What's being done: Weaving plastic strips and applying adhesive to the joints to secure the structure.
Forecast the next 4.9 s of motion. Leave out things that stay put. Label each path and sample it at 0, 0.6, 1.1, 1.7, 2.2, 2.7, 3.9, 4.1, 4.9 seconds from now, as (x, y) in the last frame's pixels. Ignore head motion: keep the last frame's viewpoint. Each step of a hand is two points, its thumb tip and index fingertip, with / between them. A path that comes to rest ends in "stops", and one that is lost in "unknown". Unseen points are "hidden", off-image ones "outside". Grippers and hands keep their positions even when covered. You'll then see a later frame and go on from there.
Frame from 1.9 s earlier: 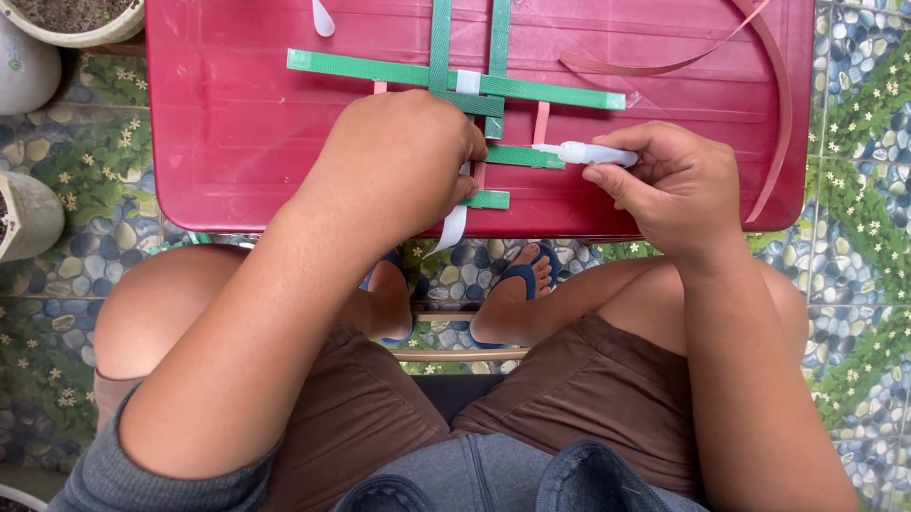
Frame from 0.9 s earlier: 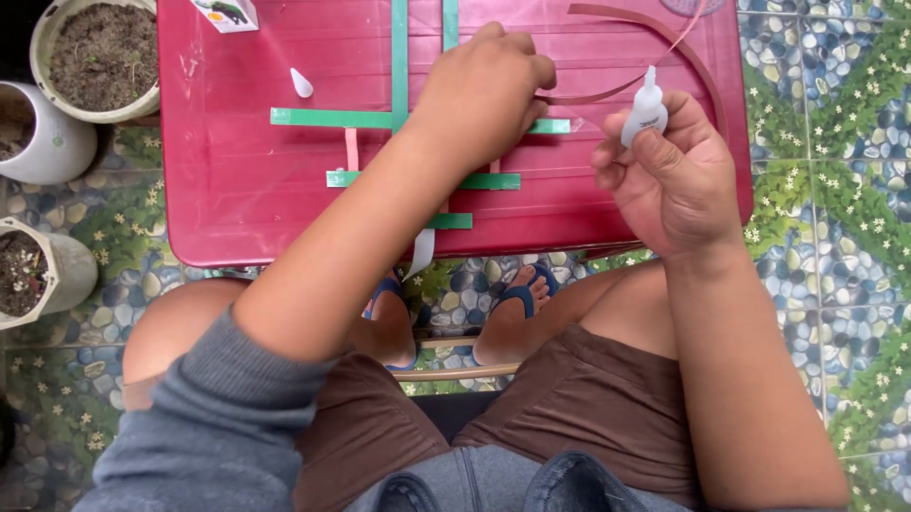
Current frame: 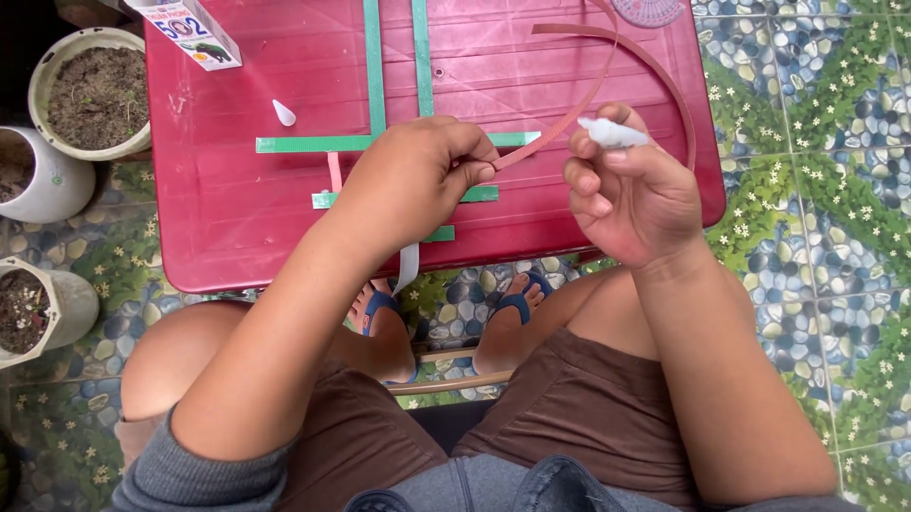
small white glue bottle: (613, 134) (614, 126) (636, 140) (573, 171) (550, 175) (540, 178) (534, 181) stops
long pink plastic strip: (594, 90) (599, 105) (599, 112) (608, 142) (590, 160) (586, 163) (590, 167) (588, 166) (596, 166)
left hand: (485, 165)/(483, 169) (492, 173)/(492, 175) (488, 176)/(492, 175) (482, 197)/(482, 196) (450, 207)/(451, 195) (436, 188)/(437, 196) (421, 176)/(437, 177) (420, 176)/(434, 178) (416, 197)/(397, 214)
right hand: (606, 159)/(608, 116) (617, 142)/(614, 118) (608, 157)/(611, 122) (516, 177)/(531, 156) (506, 179)/(522, 170) (497, 180)/(519, 178) stops

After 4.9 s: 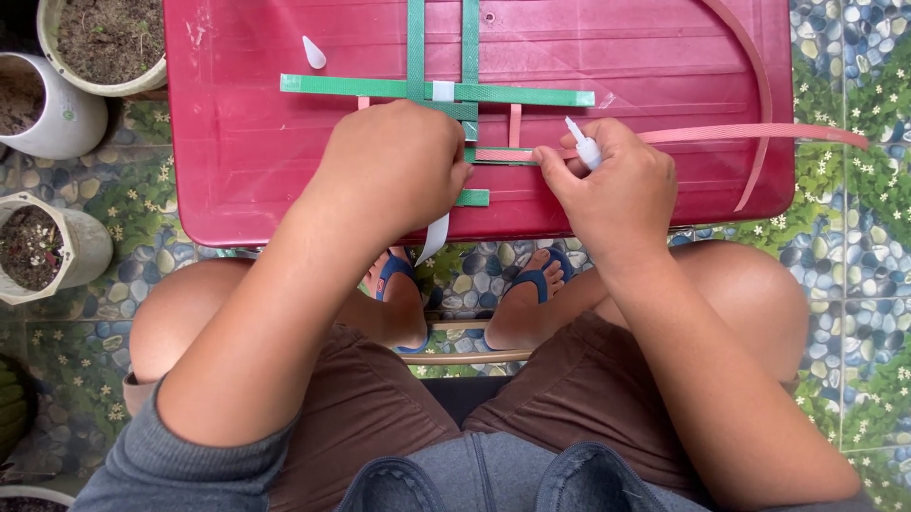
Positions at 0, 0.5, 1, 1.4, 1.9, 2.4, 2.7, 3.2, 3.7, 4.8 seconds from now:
small white glue bottle: (587, 149) (587, 150) (683, 46) (575, 22) (579, 38) (599, 31) (580, 127) (555, 138) (567, 131) (535, 137)
long pink plastic strip: (672, 135) (674, 135) (709, 40) outside (684, 37) (614, 84) stops
left hand: (457, 157)/(434, 175) (468, 150)/(443, 177) (452, 152)/(448, 191) stops
right hand: (543, 147)/(571, 147) (542, 149)/(570, 148) (628, 28)/(636, 38) (538, 24)/(545, 21) (533, 40)/(570, 20) (594, 51)/(589, 54) (569, 142)/(557, 121) (542, 159)/(544, 130) (566, 145)/(564, 122) (536, 145)/(529, 128)

